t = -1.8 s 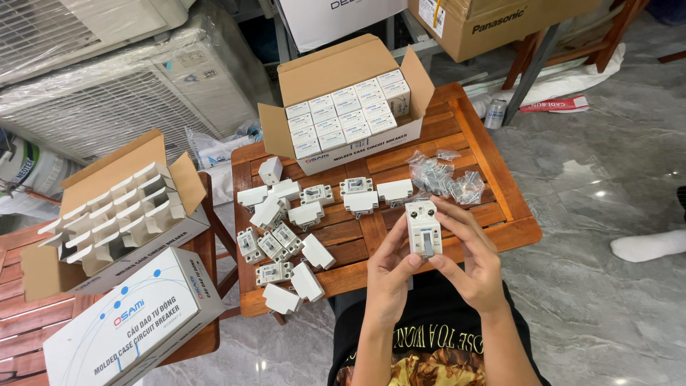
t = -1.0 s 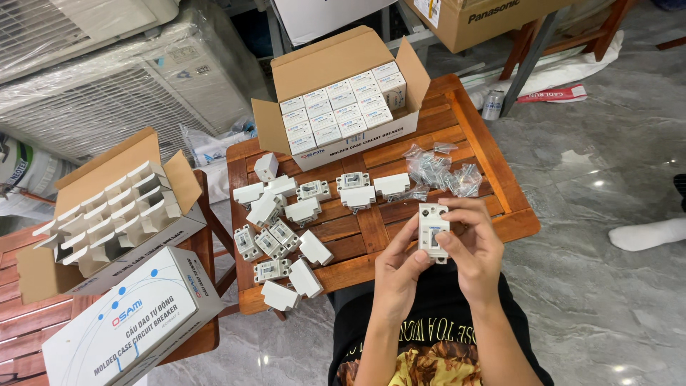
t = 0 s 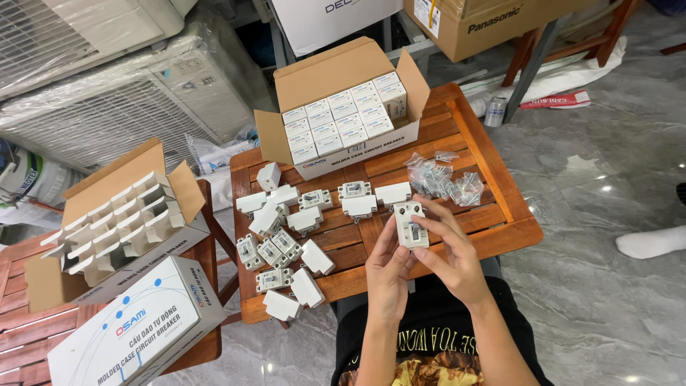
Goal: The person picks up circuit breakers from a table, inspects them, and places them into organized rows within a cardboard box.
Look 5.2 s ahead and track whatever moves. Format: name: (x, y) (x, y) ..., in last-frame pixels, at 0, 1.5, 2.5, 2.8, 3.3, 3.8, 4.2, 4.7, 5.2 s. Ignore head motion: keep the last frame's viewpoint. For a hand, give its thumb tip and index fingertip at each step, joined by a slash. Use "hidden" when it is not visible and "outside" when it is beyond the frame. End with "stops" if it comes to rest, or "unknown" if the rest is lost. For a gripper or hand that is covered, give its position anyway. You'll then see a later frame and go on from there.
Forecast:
right hand: (417, 249)/(413, 216) (424, 232)/(415, 213) (427, 235)/(420, 213) (421, 240)/(421, 206) (416, 246)/(422, 211) (418, 231)/(420, 218) (423, 228)/(410, 210) (412, 240)/(403, 213) (404, 248)/(395, 225)

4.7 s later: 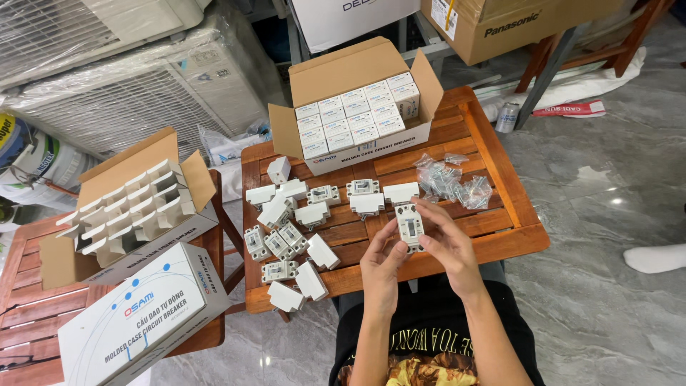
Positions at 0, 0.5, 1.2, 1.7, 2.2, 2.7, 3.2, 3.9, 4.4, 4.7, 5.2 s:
white circuit breaker: (409, 227) (410, 227) (403, 224) (412, 219) (412, 220) (417, 224) (411, 224) (411, 223) (401, 221) (395, 219) (393, 221)
left hand: (404, 243)/(397, 221) (405, 244)/(397, 221) (399, 244)/(390, 219) (403, 245)/(394, 219) (405, 246)/(399, 225) (414, 251)/(401, 223) (407, 250)/(399, 225) (409, 248)/(377, 215) stops
right hand: (421, 238)/(414, 211) (413, 245)/(405, 222) (417, 245)/(413, 214) (433, 233)/(433, 205) (432, 233)/(430, 205) (435, 235)/(432, 207) (430, 243)/(428, 215) (429, 235)/(426, 216) (427, 232)/(415, 213) (415, 234)/(404, 214) (414, 237)/(404, 216)

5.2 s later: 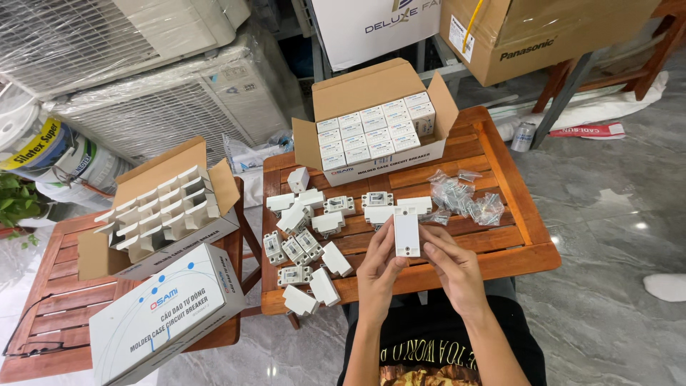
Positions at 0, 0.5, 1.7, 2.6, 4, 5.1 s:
white circuit breaker: (406, 232) (414, 229) (419, 234) (424, 236) (432, 238) (436, 239)
left hand: (406, 257)/(396, 225) (408, 257)/(401, 226) (426, 264)/(403, 227) (424, 262)/(407, 231) (431, 264)/(418, 229) (423, 262)/(428, 251)
right hand: (427, 249)/(418, 228) (436, 249)/(425, 226) (431, 251)/(422, 227) (439, 246)/(430, 223) (448, 243)/(424, 227) (448, 240)/(434, 225)

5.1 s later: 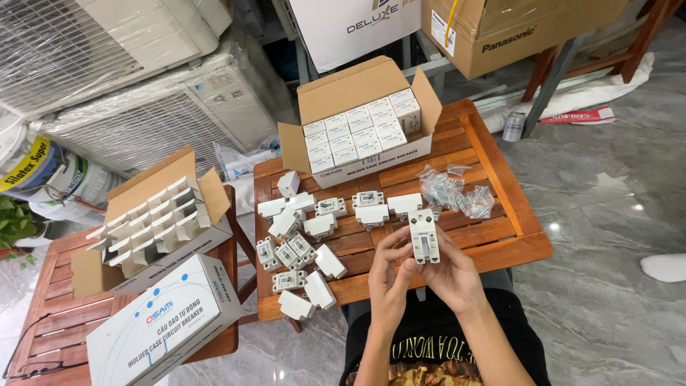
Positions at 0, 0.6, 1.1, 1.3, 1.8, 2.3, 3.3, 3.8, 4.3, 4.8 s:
white circuit breaker: (423, 236) (430, 248) (430, 256) (420, 250) (413, 247) (429, 226) (454, 223) (481, 234) (438, 241) (432, 248)
small white breaker box: hidden hidden hidden hidden hidden (101, 247) (101, 218) (427, 247) (426, 253) (431, 251)
left hand: (411, 260)/(415, 248) (424, 266)/(419, 260) (425, 268)/(414, 237) (426, 265)/(411, 232) (390, 261)/(388, 233) (109, 249)/(100, 242) (121, 230)/(102, 233) (425, 259)/(415, 247) (431, 265)/(418, 247) (432, 267)/(425, 239)
right hand: (437, 236)/(422, 222) (441, 236)/(428, 231) (440, 236)/(434, 234) (440, 233)/(426, 240) (403, 262)/(403, 236) (421, 234)/(426, 214) (454, 225)/(456, 213) (481, 246)/(493, 226) (435, 256)/(442, 227) (434, 262)/(433, 237)

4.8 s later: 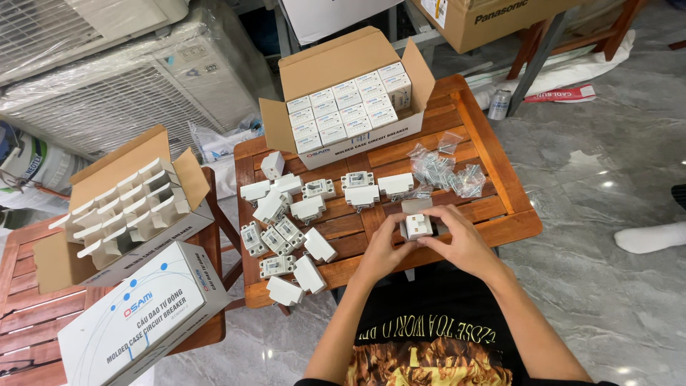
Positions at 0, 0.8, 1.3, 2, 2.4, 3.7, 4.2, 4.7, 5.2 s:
small white breaker box: (417, 229) (415, 228) (418, 231) (413, 234) (416, 230) (417, 234) (415, 234) (417, 231) (409, 85)
small clear bag of screws: (472, 177) (473, 173) (479, 172) (421, 224) hidden hidden hidden hidden hidden
left hand: (419, 245)/(411, 218) (416, 244)/(406, 218) (418, 246)/(408, 220) (419, 246)/(407, 219) (417, 245)/(397, 214) (410, 242)/(414, 234) (411, 248)/(413, 242) (412, 242)/(411, 218) (395, 145)/(378, 109)
right hand: (420, 240)/(420, 215) (483, 168)/(491, 167) (484, 169)/(487, 164) (432, 232)/(418, 205) (431, 225)/(436, 201) (423, 236)/(419, 232) (424, 246)/(418, 240) (427, 235)/(416, 213) (417, 92)/(412, 69)

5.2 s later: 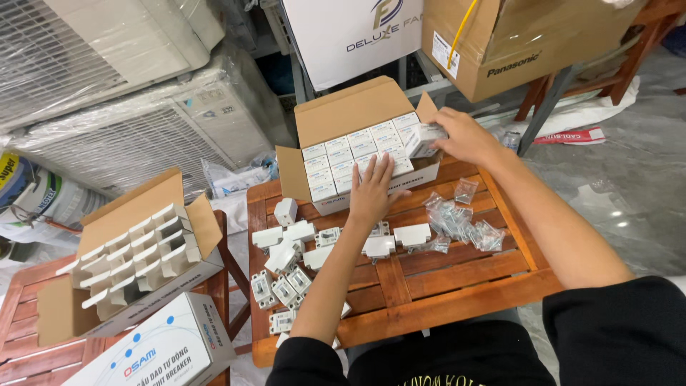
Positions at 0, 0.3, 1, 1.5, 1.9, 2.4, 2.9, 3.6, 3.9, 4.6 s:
small white breaker box: (426, 139) (417, 142) (414, 144) (419, 164) stops
white circuit breaker: (283, 256) (283, 256) (283, 256) (283, 256) (283, 256) (283, 256) (288, 265) (336, 258) (386, 262) (442, 300)
left hand: (409, 194)/(392, 159) (412, 195)/(392, 159) (411, 196)/(390, 160) (398, 242)/(383, 203) outside/(281, 331) (97, 337)/(85, 334) (287, 283)/(273, 268) (336, 273)/(333, 263) (377, 278)/(383, 265) (445, 342)/(435, 287)
right hand: (432, 144)/(427, 121) (421, 143)/(416, 128) (411, 158)/(414, 141) (403, 202)/(405, 165) (430, 292)/(424, 288) (427, 291)/(423, 289) (424, 297)/(422, 291) (424, 287)/(417, 283) (418, 296)/(417, 264) (465, 358)/(456, 342)

